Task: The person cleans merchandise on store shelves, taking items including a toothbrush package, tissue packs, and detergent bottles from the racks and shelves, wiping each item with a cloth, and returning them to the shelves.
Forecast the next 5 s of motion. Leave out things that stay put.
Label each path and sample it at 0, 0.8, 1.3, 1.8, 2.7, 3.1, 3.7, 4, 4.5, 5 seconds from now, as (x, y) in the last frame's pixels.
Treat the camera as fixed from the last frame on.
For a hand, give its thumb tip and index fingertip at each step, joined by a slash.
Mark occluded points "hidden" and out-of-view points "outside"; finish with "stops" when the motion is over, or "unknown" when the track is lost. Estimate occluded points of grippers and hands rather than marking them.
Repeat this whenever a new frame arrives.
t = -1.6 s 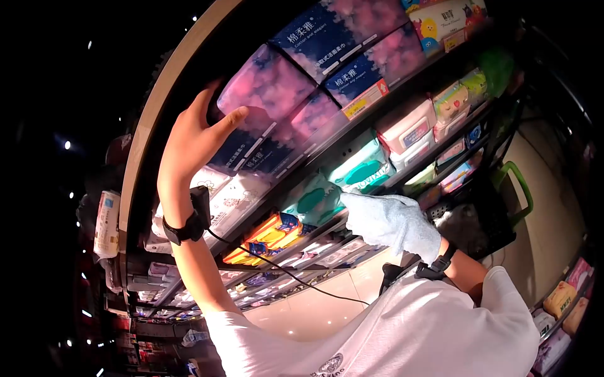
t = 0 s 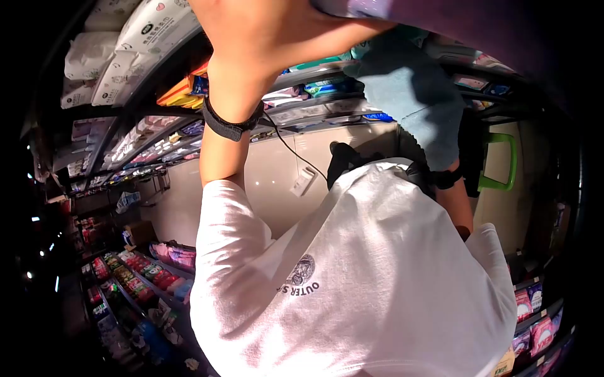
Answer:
blue and pink tissue pack: (462, 24) (284, 167) (242, 197) (257, 205) (259, 199) (257, 198) (283, 188) (330, 179) (375, 218) (380, 227)
white printed tissue pack: (303, 181) (303, 181) (303, 181) (303, 181) (270, 174) (247, 210) (141, 197) (82, 104) outside outside
light blue cloth: (415, 94) (326, 157) (248, 195) (256, 193) (264, 186) (266, 194) (313, 200) (361, 200) (397, 248) (403, 264)
right hand: (432, 81)/(409, 63) (312, 170)/(298, 140) (240, 190)/(239, 179) (253, 190)/(256, 194) (261, 185)/(265, 186) (259, 186)/(257, 196) (295, 189)/(292, 176) (352, 191)/(354, 169) (386, 239)/(402, 216) (416, 249)/(414, 230)

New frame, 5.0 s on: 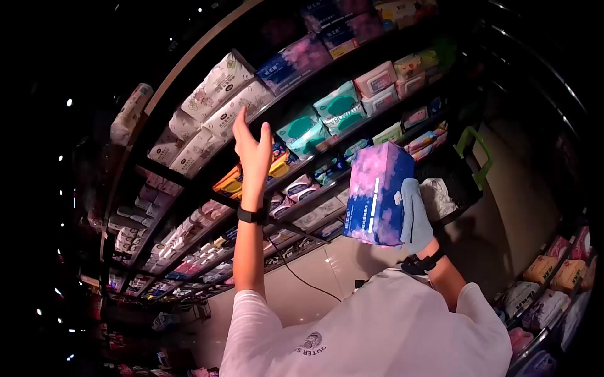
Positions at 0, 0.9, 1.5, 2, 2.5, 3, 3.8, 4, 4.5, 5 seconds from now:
blue and pink tissue pack: (377, 194) (341, 224) (344, 232) (328, 235) (305, 202) (254, 204) (274, 197) (273, 201) (274, 205) (282, 210)
light blue cloth: (414, 217) (390, 219) (387, 220) (363, 205) (356, 181) (297, 211) (300, 193) (299, 197) (301, 190) (309, 187)
left hand: (266, 125)/(241, 106) (335, 228)/(329, 216) (341, 235)/(328, 216) (324, 247)/(310, 228) (315, 230)/(274, 213) (264, 215)/(237, 217) (265, 215)/(265, 198) (263, 216)/(267, 199) (269, 219)/(260, 203) (265, 223)/(269, 203)
right hand: (411, 194)/(401, 185) (368, 210)/(366, 207) (366, 212)/(360, 206) (346, 214)/(343, 204) (354, 186)/(350, 172) (287, 212)/(277, 201) (286, 187)/(281, 176) (288, 183)/(282, 174) (293, 182)/(290, 174) (294, 190)/(290, 177)

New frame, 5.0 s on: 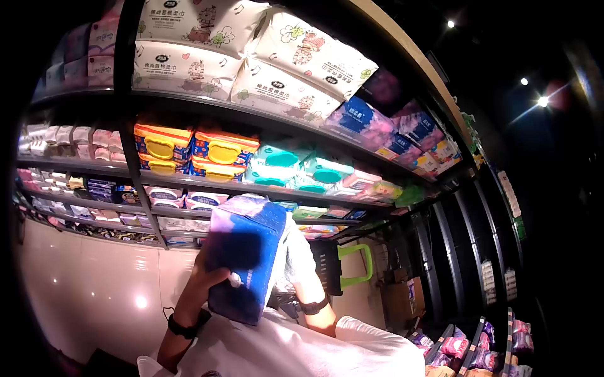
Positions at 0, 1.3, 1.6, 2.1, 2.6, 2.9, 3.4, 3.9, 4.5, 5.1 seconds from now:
blue and pink tissue pack: (245, 259) (259, 254) (240, 240) (252, 258) (233, 277) (224, 269) (255, 287) (224, 258) (206, 231) (229, 231)
light blue cloth: (296, 256) (303, 239) (281, 251) (300, 221) (252, 264) (247, 275) (293, 258) (286, 265) (273, 270) (279, 247)
left hand: (228, 273)/(224, 235) (250, 278)/(229, 227) (221, 254)/(223, 230) (216, 265)/(232, 251) (226, 262)/(203, 231) (205, 257)/(204, 239) (233, 283)/(221, 247) (187, 242)/(212, 235) (176, 227)/(198, 201) (215, 220)/(221, 214)
right hand: (271, 244)/(273, 224) (271, 241)/(274, 215) (259, 253)/(257, 230) (295, 204)/(278, 196) (235, 251)/(223, 239) (230, 272)/(218, 258) (280, 256)/(265, 247) (270, 268)/(262, 260) (256, 277)/(254, 267) (264, 263)/(267, 242)

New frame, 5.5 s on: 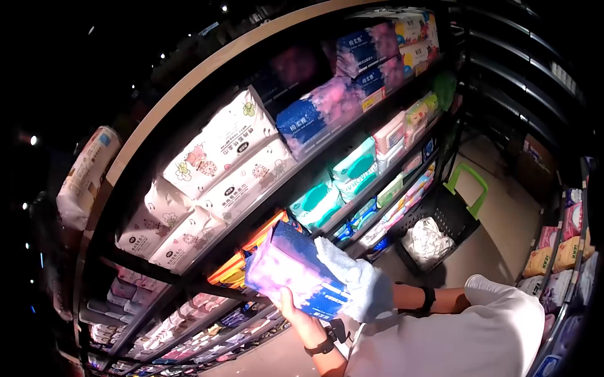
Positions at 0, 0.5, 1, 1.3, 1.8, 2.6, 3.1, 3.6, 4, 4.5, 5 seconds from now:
blue and pink tissue pack: (294, 271) (374, 129) (324, 77) (304, 68) (304, 72) (297, 81) (302, 82) hidden hidden hidden hidden
light blue cloth: (357, 281) (415, 214) (419, 141) (424, 156) (411, 185) (396, 190) (327, 288) outside outside outside outside
left hand: (281, 287)/(273, 269) (404, 156)/(421, 105) (368, 80)/(395, 44) (346, 80)/(372, 33) (339, 79)/(365, 35) (316, 109)/(318, 75) (344, 297)/(323, 306) outside outside outside outside
right hand: (337, 288)/(324, 249) (373, 174)/(365, 155) (404, 146)/(396, 128) (406, 162)/(398, 147) (391, 184)/(384, 176) (401, 197)/(400, 192) (331, 306)/(331, 306) outside outside outside outside

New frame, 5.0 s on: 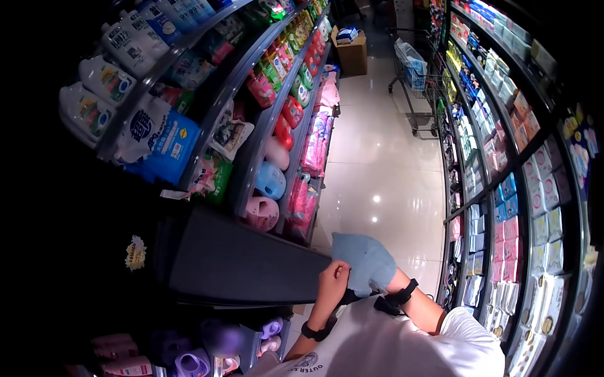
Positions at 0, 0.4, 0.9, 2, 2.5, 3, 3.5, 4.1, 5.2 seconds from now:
light blue cloth: (363, 261) (316, 143) (320, 104) (309, 59) (305, 56) (315, 53) (320, 46) (327, 42) (310, 38)
pink detergent pump bottle: (261, 90) (261, 90) (261, 90) (263, 85) (269, 78) (269, 79) (281, 62) (321, 51) (309, 63)
left hand: (346, 266)/(347, 269) (295, 162)/(298, 164) (266, 98)/(263, 97) (262, 72)/(258, 79) (274, 66)/(267, 64) (270, 67)/(269, 68) (279, 50)/(279, 51) (302, 29)/(308, 32) (307, 50)/(305, 57)
right hand: (347, 263)/(339, 252) (302, 144)/(301, 136) (309, 103)/(304, 101) (304, 57)/(298, 59) (298, 60)/(291, 61) (310, 55)/(305, 55) (312, 48)/(307, 49) (316, 41)/(309, 45) (310, 43)/(308, 46)

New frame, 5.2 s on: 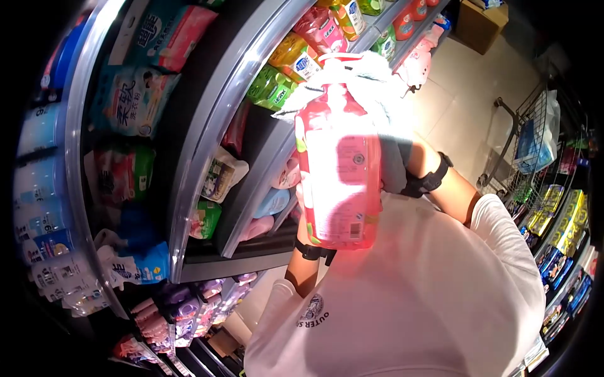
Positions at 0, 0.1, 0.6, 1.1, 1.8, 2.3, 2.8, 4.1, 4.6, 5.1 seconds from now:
light blue cloth: (377, 99) (384, 108) (371, 132) (358, 112) (367, 146) (391, 150) (377, 157) (371, 169) (381, 156) (377, 142)
pink detergent pump bottle: (340, 165) (341, 168) (330, 176) (343, 190) (316, 137) (353, 159) (348, 189) (318, 169) (338, 153) (347, 146)
left hand: (322, 193)/(331, 160) (321, 195)/(333, 164) (329, 187)/(367, 183) (327, 195)/(363, 190) (304, 166)/(300, 136) (304, 126)/(311, 137) (263, 143)/(288, 146) (302, 167)/(289, 158) (330, 143)/(322, 139) (342, 138)/(334, 133)
right hand: (358, 137)/(349, 140) (357, 148)/(349, 147) (343, 149)/(332, 142) (345, 114)/(329, 102) (356, 169)/(347, 164) (355, 137)/(340, 146) (345, 163)/(325, 161) (363, 171)/(349, 123) (363, 168)/(358, 144) (373, 143)/(365, 140)

